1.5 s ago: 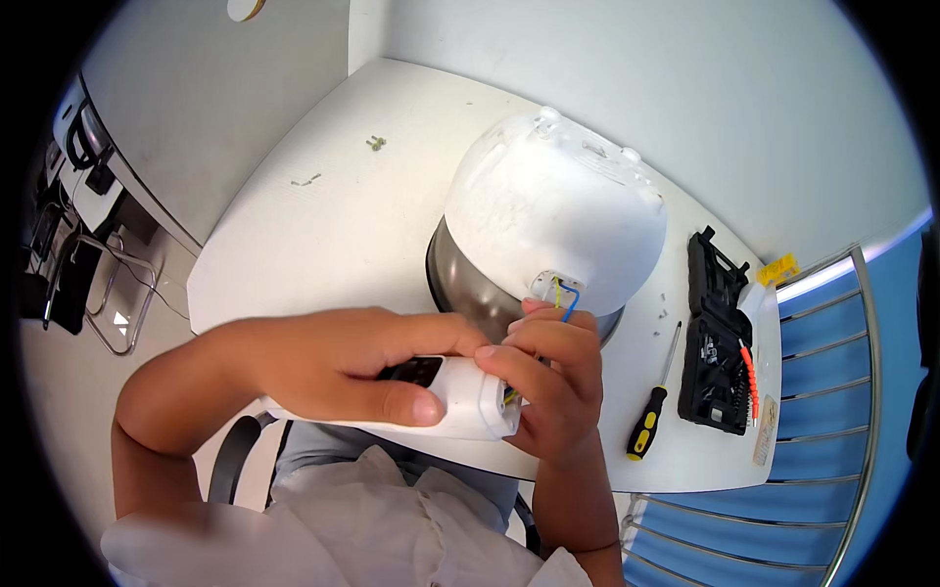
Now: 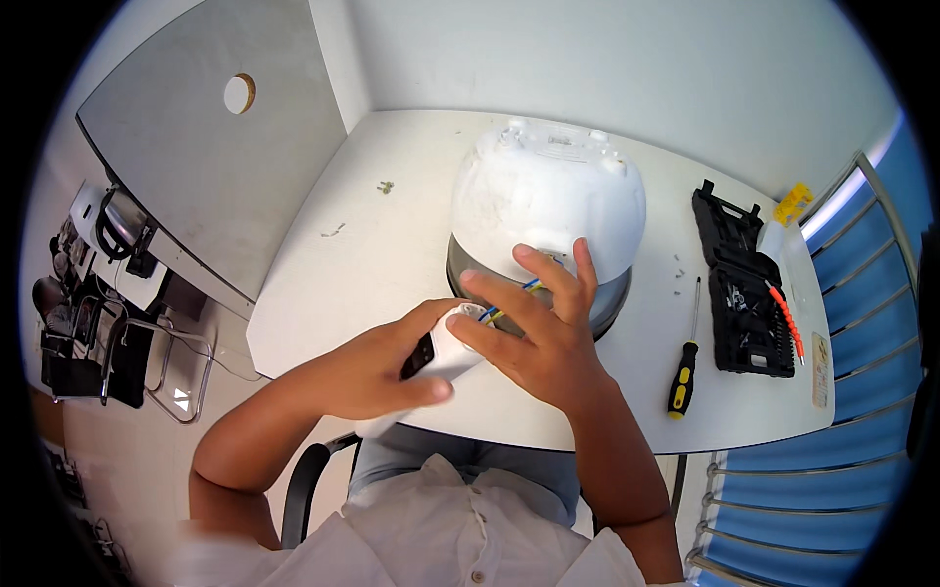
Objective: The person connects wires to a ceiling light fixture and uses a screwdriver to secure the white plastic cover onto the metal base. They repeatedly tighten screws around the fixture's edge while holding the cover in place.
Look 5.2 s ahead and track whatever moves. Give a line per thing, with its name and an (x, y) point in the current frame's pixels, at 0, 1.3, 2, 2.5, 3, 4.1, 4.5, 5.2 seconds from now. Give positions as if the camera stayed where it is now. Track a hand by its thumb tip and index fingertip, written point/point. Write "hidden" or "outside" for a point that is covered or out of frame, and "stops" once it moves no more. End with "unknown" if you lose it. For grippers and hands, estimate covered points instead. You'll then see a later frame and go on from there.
white handle with control panel: (420, 370) (419, 381) (599, 468) (593, 459) (579, 466) (582, 475) (550, 457) (553, 438)
blue, yellow and white wire bundle: (507, 301) (510, 282) (576, 322) (569, 322) (559, 332) (564, 319) (538, 312) (546, 287)
left hand: (458, 398)/(462, 311) (453, 382)/(463, 330) (516, 288)/(561, 204) (548, 315)/(582, 305) (565, 327)/(569, 322) (513, 303)/(518, 278) (550, 307)/(544, 325) (536, 267)/(549, 298)
right hand: (475, 326)/(466, 321) (571, 397)/(593, 358) (585, 501)/(620, 409) (590, 487)/(607, 394) (570, 486)/(591, 396) (575, 488)/(595, 395) (531, 450)/(560, 377) (561, 411)/(583, 341)

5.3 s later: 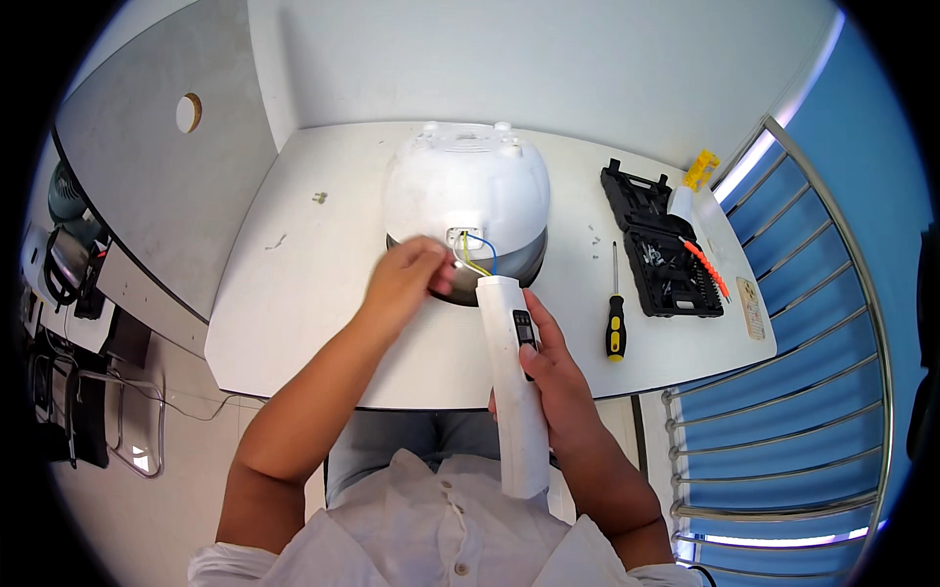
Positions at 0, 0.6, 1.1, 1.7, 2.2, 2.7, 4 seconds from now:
white handle with control panel: (515, 383) (465, 389) (418, 387) (370, 355) (375, 356) (382, 343) (349, 345)
white plastic dome cover: (467, 191) (467, 191) (467, 191) (467, 191) (467, 191) (467, 191) (449, 219)
blue, yellow and white wire bundle: (476, 257) (443, 265) (438, 264) (431, 264) (431, 243) (432, 235) hidden
left hand: (439, 238)/(448, 261) (440, 259)/(452, 275) (443, 349)/(430, 307) (409, 348)/(399, 279) (423, 336)/(406, 265) (429, 318)/(410, 253) (390, 311)/(385, 295)
right hand: (518, 349)/(523, 297) (451, 373)/(473, 309) (463, 353)/(452, 312) (469, 262)/(462, 256) (459, 241)/(469, 243) (463, 261)/(439, 236) (454, 206)/(477, 177)

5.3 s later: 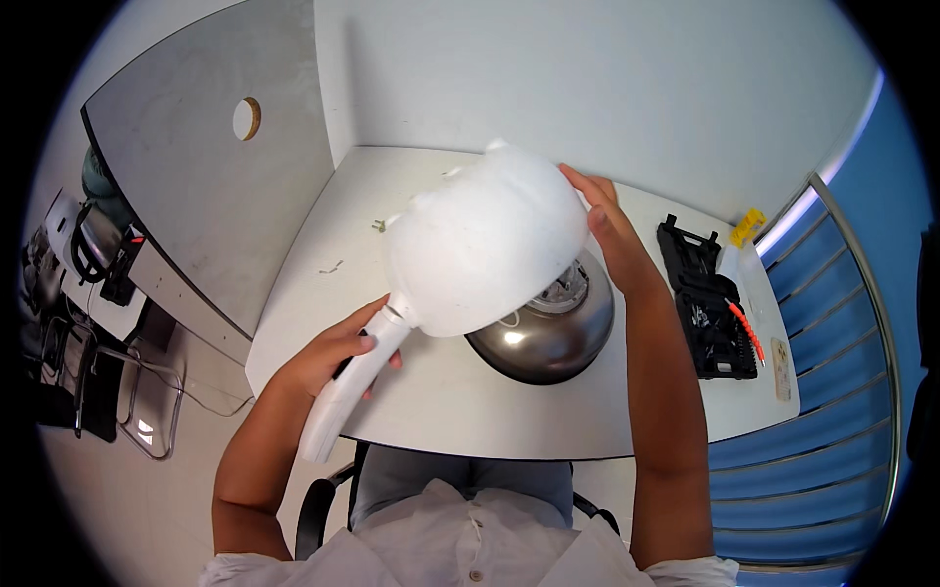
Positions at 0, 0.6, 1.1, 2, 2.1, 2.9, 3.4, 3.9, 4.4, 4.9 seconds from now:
white handle with control panel: (351, 380) (324, 386) (337, 360) (357, 383) (358, 385) (362, 384) (348, 370) (342, 366) (345, 358) (335, 344)
white plastic dome cover: (488, 242) (415, 217) (465, 211) (493, 238) (493, 238) (509, 257) (497, 247) (495, 248) (498, 242) (494, 229)
left hand: (375, 341)/(396, 301) (322, 341)/(368, 316) (369, 326)/(376, 305) (399, 343)/(407, 332) (401, 345)/(407, 332) (421, 373)/(409, 324) (390, 361)/(375, 316) (389, 357)/(373, 315) (396, 347)/(384, 303) (392, 330)/(380, 291)
right hand: (592, 207)/(565, 167) (505, 171)/(477, 128) (551, 173)/(529, 134) (561, 186)/(562, 150) (562, 186)/(562, 151) (588, 216)/(595, 182) (569, 214)/(579, 177) (568, 222)/(581, 184) (572, 216)/(584, 183) (577, 211)/(574, 175)

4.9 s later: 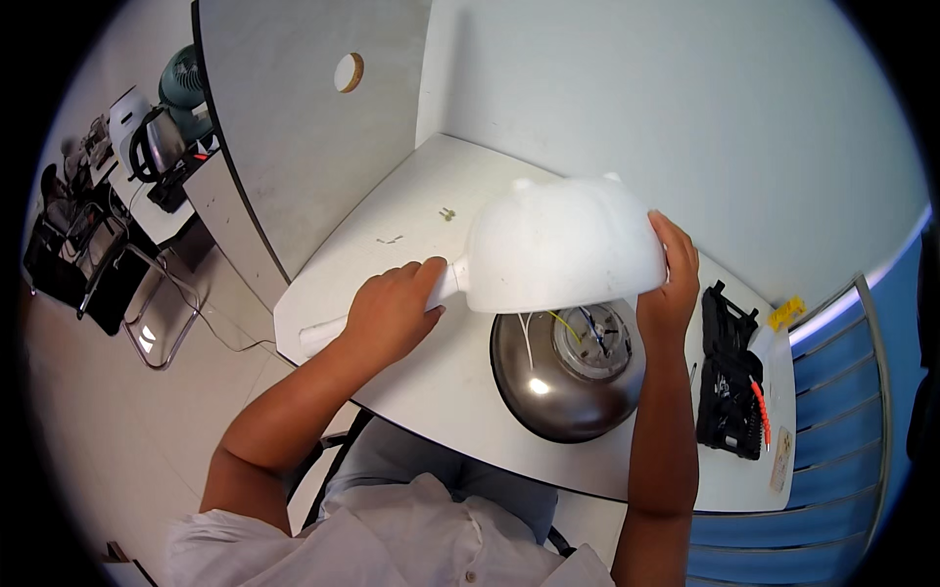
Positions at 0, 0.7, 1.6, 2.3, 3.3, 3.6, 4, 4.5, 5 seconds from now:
white handle with control panel: (378, 310) (426, 295) (405, 347) (419, 353) (418, 292) (418, 289) (440, 286) (439, 281) (438, 275)
white plastic dome cover: (564, 247) (541, 217) (542, 214) (562, 217) (561, 210) (559, 208) (562, 206) (566, 208) (615, 225)
blue, yellow and white wire bundle: (549, 324) (549, 324) (537, 293) (590, 319) (570, 310) stops
left hand: (437, 314)/(438, 273) (441, 309)/(449, 256) (472, 319)/(459, 303) (487, 318)/(470, 302) (463, 273)/(470, 259) (464, 275)/(463, 244) (491, 267)/(453, 218) (482, 239)/(472, 184) (511, 262)/(523, 191)
right hand: (645, 252)/(651, 217) (606, 198)/(613, 153) (513, 286)/(527, 262) (515, 282)/(513, 281) (668, 444)/(689, 424) (650, 450)/(678, 427) (651, 452)/(679, 429) (642, 450)/(672, 428) (648, 457)/(672, 434)

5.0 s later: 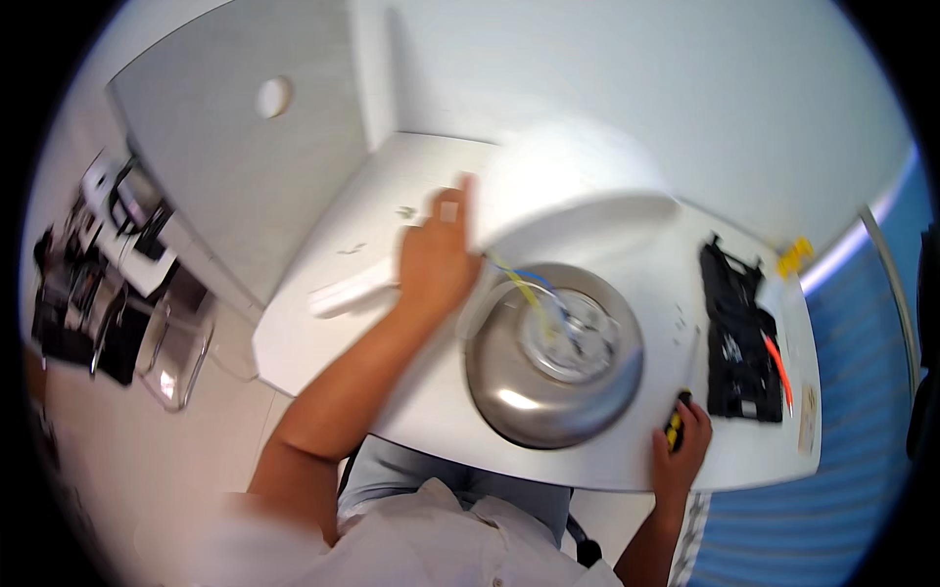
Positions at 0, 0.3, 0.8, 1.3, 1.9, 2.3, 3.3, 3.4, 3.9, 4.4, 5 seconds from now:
white handle with control panel: (389, 280) (402, 297) (397, 280) (386, 275) (363, 266) (371, 266) (373, 276) (372, 275) (388, 275) stops
white plastic dome cover: (573, 191) (590, 201) (591, 209) (553, 206) (524, 203) (534, 203) (540, 200) (540, 200) (547, 196) stops
black and yellow screwdriver: (684, 396) (689, 395) (688, 397) (705, 406) (762, 338) (748, 306) (746, 308) (744, 304) (686, 295) (643, 311) (651, 306)
small silver screw: hidden hidden hidden hidden hidden hidden (675, 296) (664, 286) (564, 280) (510, 297) (514, 278)
left hand: (468, 252)/(461, 176) (498, 261)/(499, 193) (489, 256)/(481, 185) (449, 243)/(447, 181) (424, 234)/(422, 192) (437, 237)/(432, 197) (447, 239)/(437, 185) (449, 236)/(438, 182) (469, 224)/(446, 178) (493, 285)/(495, 272) (502, 281)/(497, 277)
right hand: (657, 436)/(680, 408) (671, 434)/(690, 405) (664, 433)/(696, 406) (696, 446)/(721, 434) (802, 337)/(811, 334) (790, 296)/(795, 296) (794, 303)/(795, 300) (796, 305)/(793, 300) (747, 298)/(732, 286) (713, 314)/(693, 298) (723, 317)/(706, 296)

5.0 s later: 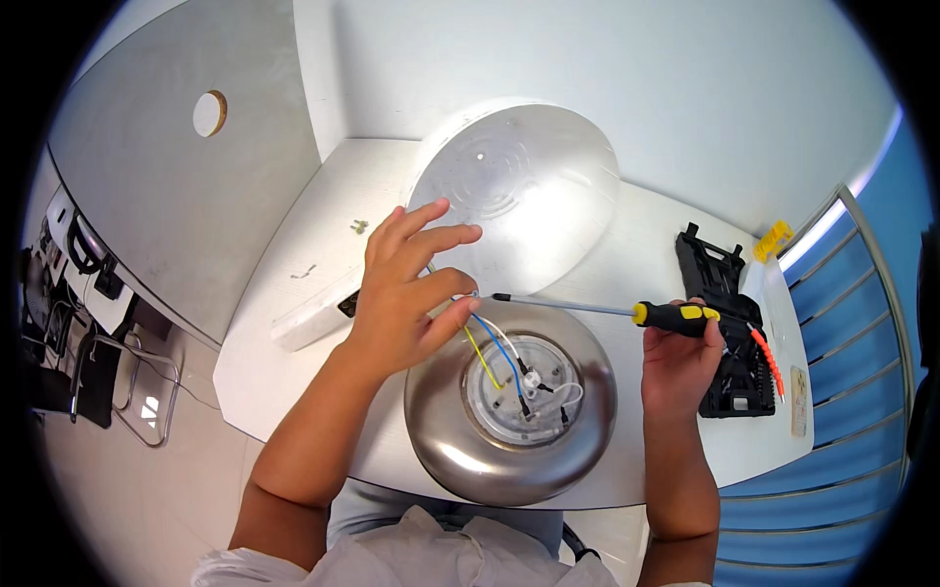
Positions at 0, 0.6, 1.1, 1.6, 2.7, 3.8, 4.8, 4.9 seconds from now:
white handle with control panel: (336, 305) (336, 305) (336, 305) (336, 305) (360, 282) (338, 282) (360, 273) (362, 272)
white plastic dome cover: (513, 198) (513, 198) (513, 198) (513, 198) (490, 203) (511, 211) stops
black and yellow screwdriver: (634, 313) (630, 317) (633, 320) (625, 314) (584, 301) (561, 261) (545, 251) (546, 250)
small silver screw: (480, 296) (478, 307) (486, 317) (469, 297) (423, 222) (437, 243) stops
left hand: (467, 302)/(462, 298) (476, 316)/(467, 311) (479, 328)/(471, 322) (471, 303)/(460, 294) (381, 297)/(368, 257) (389, 294)/(379, 248) (399, 301)/(377, 253) (398, 301)/(378, 252)
right hand: (713, 320)/(693, 299) (717, 321)/(697, 298) (719, 321)/(703, 296) (709, 327)/(695, 295) (618, 344)/(666, 273) (621, 287)/(612, 261) (607, 270)/(599, 251) (608, 270)/(600, 252)

